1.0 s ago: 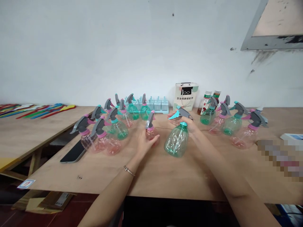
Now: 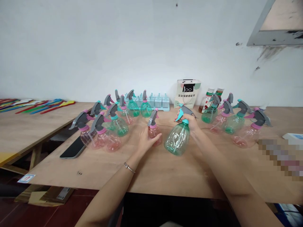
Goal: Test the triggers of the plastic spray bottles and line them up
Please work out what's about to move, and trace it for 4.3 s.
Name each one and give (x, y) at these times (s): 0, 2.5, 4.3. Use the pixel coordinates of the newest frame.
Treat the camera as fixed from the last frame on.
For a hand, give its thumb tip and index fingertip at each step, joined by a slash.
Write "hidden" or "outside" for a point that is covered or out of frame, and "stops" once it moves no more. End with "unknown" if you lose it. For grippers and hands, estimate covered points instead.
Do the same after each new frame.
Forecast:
green spray bottle with teal collar: (178, 135) (232, 134) (232, 134)
pink spray bottle with pink collar: (154, 130) (154, 130) (179, 136)
green spray bottle with pink collar: (145, 107) (145, 107) (148, 129)
left hand: (160, 134)/(154, 126) (160, 134)/(154, 126) (152, 125)/(147, 120)
right hand: (180, 118)/(179, 113) (239, 125)/(280, 114) (178, 119)/(170, 109)

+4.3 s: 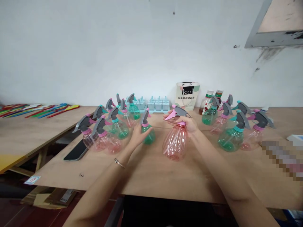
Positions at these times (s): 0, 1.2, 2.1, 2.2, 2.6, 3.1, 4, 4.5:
pink spray bottle with pink collar: (176, 139) (173, 137) (174, 133) (177, 128) (189, 122) (195, 114) stops
green spray bottle with pink collar: (148, 131) (150, 133) (150, 134) (150, 134) (151, 134) (150, 134) (164, 139) (168, 139)
left hand: (151, 128)/(147, 122) (155, 134)/(151, 126) (155, 134)/(150, 124) (155, 134)/(150, 124) (155, 134)/(150, 126) (155, 134)/(150, 127) (166, 150)/(162, 131) (102, 127)/(90, 128)
right hand: (176, 121)/(168, 112) (176, 117)/(174, 115) (178, 115)/(175, 116) (179, 112)/(177, 112) (188, 112)/(190, 109) (191, 113)/(199, 112) (155, 127)/(160, 114) (163, 129)/(160, 120)

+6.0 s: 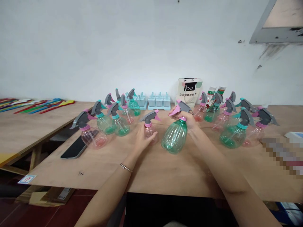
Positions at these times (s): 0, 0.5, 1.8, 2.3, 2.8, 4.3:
green spray bottle with pink collar: (175, 134) (176, 133) (204, 120) (207, 122) stops
pink spray bottle with pink collar: (150, 130) (150, 130) (150, 129) (150, 130) (159, 131) (179, 135)
green spray bottle with teal collar: (120, 123) (120, 123) (120, 123) (120, 123) (120, 123) (150, 130)
right hand: (177, 115)/(176, 111) (177, 116)/(175, 113) (203, 107)/(209, 106) (206, 105)/(222, 95) (176, 115)/(179, 106) (184, 103)/(181, 107)

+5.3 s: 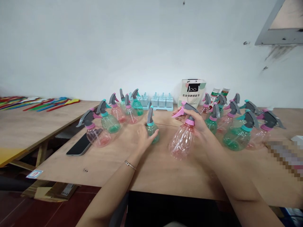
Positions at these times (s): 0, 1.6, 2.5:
pink spray bottle with pink collar: (183, 137) (187, 141) (222, 137)
left hand: (157, 130)/(149, 124) (175, 149)/(176, 142) (143, 130)/(146, 128)
right hand: (183, 109)/(178, 110) (193, 123)/(193, 123) (227, 122)/(248, 115)

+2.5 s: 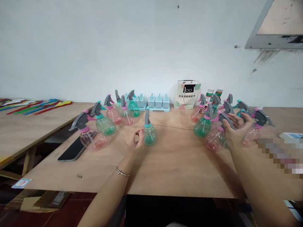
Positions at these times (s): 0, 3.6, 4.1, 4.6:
green spray bottle with teal collar: (149, 132) (169, 131) (177, 122) (183, 113)
pink spray bottle with pink collar: (127, 114) hidden (151, 126) (151, 126)
right hand: (222, 121)/(241, 115) (173, 109)/(172, 110) (178, 104)/(177, 104) (181, 100)/(184, 100)

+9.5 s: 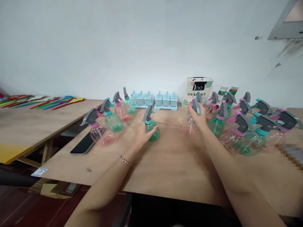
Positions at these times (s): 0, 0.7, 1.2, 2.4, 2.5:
pink spray bottle with pink collar: (192, 121) (197, 121) (199, 119) stops
green spray bottle with teal collar: (151, 128) (151, 128) (154, 129) (177, 136) (176, 136)
pink spray bottle with pink collar: (100, 132) (100, 132) (100, 132) (108, 128) (112, 129)
left hand: (156, 126)/(151, 114) (156, 126)/(151, 115) (159, 129)/(153, 115) (111, 117)/(103, 116) (114, 118)/(109, 116)
right hand: (188, 106)/(188, 105) (195, 106)/(202, 101) (184, 115)/(193, 106) (181, 114)/(177, 111) (180, 114)/(177, 110)

